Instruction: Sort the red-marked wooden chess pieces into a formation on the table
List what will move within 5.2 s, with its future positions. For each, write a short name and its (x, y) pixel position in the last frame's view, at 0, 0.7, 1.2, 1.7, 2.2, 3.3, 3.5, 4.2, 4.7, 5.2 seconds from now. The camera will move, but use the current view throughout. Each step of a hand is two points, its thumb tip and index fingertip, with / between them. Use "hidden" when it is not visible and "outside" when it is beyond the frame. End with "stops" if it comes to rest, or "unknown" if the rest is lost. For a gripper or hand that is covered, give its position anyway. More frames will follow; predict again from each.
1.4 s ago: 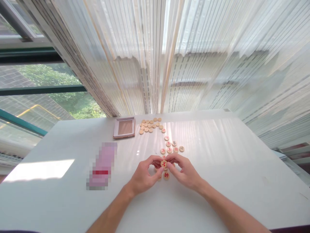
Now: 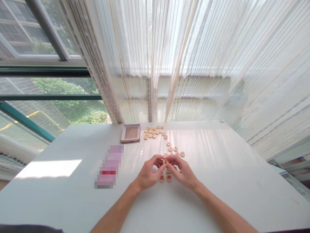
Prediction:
round wooden chess piece with red 士: (166, 162) (166, 166) (165, 167) (166, 164) (168, 167) (170, 159) (167, 164) (159, 160) stops
left hand: (166, 166)/(166, 160) (167, 166)/(166, 164) (164, 162)/(166, 165) (166, 167)/(167, 160) (168, 172)/(170, 164) (162, 165)/(163, 162) (165, 166)/(165, 163) (160, 160)/(159, 160) (159, 164)/(161, 163) (159, 166)/(162, 163)
right hand: (168, 165)/(165, 160) (169, 169)/(167, 166) (169, 170)/(167, 165) (170, 167)/(167, 161) (171, 168)/(169, 165) (174, 162)/(169, 157) (171, 165)/(167, 162) (179, 157)/(175, 155) stops

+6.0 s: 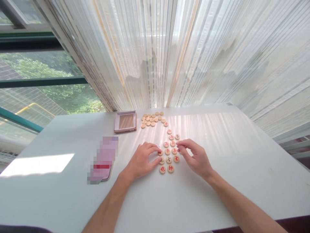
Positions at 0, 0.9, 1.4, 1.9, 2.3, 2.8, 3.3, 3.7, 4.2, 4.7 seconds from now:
round wooden chess piece with red 炮: (163, 120) (163, 120) (163, 120) (159, 123) (156, 132) (158, 136) (158, 143) (167, 154) (168, 155) (169, 157)
left hand: (159, 158)/(162, 154) (153, 135)/(155, 132) (157, 121)/(166, 115) (156, 128)/(164, 127) (157, 135)/(159, 133) (156, 138)/(159, 133) (157, 143)/(160, 137) (167, 154)/(167, 153) (168, 159)/(168, 152) (170, 162)/(170, 153)
right hand: (180, 147)/(177, 145) (192, 132)/(189, 131) (193, 131)/(189, 131) (192, 131)/(189, 130) (191, 132)/(188, 131) (182, 143)/(178, 142) (185, 141)/(181, 139) (170, 162)/(168, 152) (172, 160)/(167, 152) (172, 158)/(170, 155)

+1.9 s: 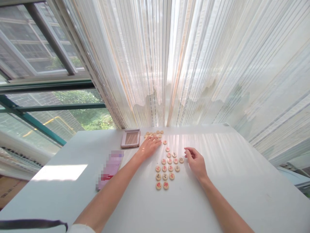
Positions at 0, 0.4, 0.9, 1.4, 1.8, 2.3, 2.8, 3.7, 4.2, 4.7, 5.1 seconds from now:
round wooden chess piece with red 炮: (159, 141) (155, 149) (155, 154) (155, 160) (162, 170) (162, 171) stops
left hand: (156, 145)/(163, 145) (156, 152)/(158, 151) (154, 155)/(157, 151) (155, 159)/(158, 154) (162, 170)/(163, 169) (163, 175)/(164, 168) (164, 178)/(165, 170) (163, 176)/(165, 170) (162, 172)/(164, 169) (163, 173)/(162, 171) (161, 170)/(163, 170)
right hand: (187, 150)/(185, 149) (185, 151)/(183, 150) (176, 161)/(173, 159) (179, 159)/(176, 157) (165, 178)/(162, 168) (166, 176)/(162, 168) (166, 174)/(164, 171) (166, 173)/(164, 171) (166, 175)/(162, 169) (165, 177)/(161, 173) (166, 177)/(162, 170)

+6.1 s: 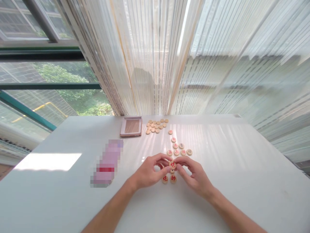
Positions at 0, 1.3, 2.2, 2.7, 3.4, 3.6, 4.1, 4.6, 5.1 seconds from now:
round wooden chess piece with red 炮: (172, 166) (172, 165) (171, 167) (171, 166) (174, 168) (174, 170) (164, 163) (157, 169) (157, 170)
left hand: (173, 169)/(173, 162) (173, 169)/(173, 163) (173, 169)/(170, 166) (169, 164)/(171, 162) (172, 175)/(175, 166) (173, 177)/(177, 169) (162, 169)/(164, 163) (157, 171)/(156, 170) (157, 174)/(157, 170)
right hand: (178, 166)/(174, 165) (177, 168)/(173, 163) (174, 172)/(172, 168) (176, 169)/(172, 165) (175, 171)/(175, 168) (174, 172)/(176, 170) (179, 166)/(177, 165) (181, 163)/(178, 163) (184, 160)/(182, 160)

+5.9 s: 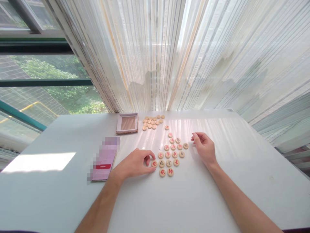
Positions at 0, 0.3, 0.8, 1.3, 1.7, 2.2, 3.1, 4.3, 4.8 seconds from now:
round wooden chess piece with black character: (163, 116) (163, 116) (163, 116) (163, 114) (161, 114) (162, 130) (157, 143) (166, 157) (169, 160)
left hand: (154, 168)/(154, 163) (151, 148)/(150, 151) (157, 119)/(159, 114) (162, 117)/(163, 120) (162, 117)/(164, 116) (160, 130)/(164, 126) (158, 145)/(158, 142) (165, 162)/(167, 153) (167, 166)/(170, 158)
right hand: (194, 134)/(193, 135) (193, 134)/(191, 134) (194, 134)/(192, 134) (193, 134)/(191, 134) (193, 134)/(191, 134) (188, 139)/(185, 138) (191, 138)/(188, 137) (170, 161)/(167, 156) (170, 162)/(169, 160)

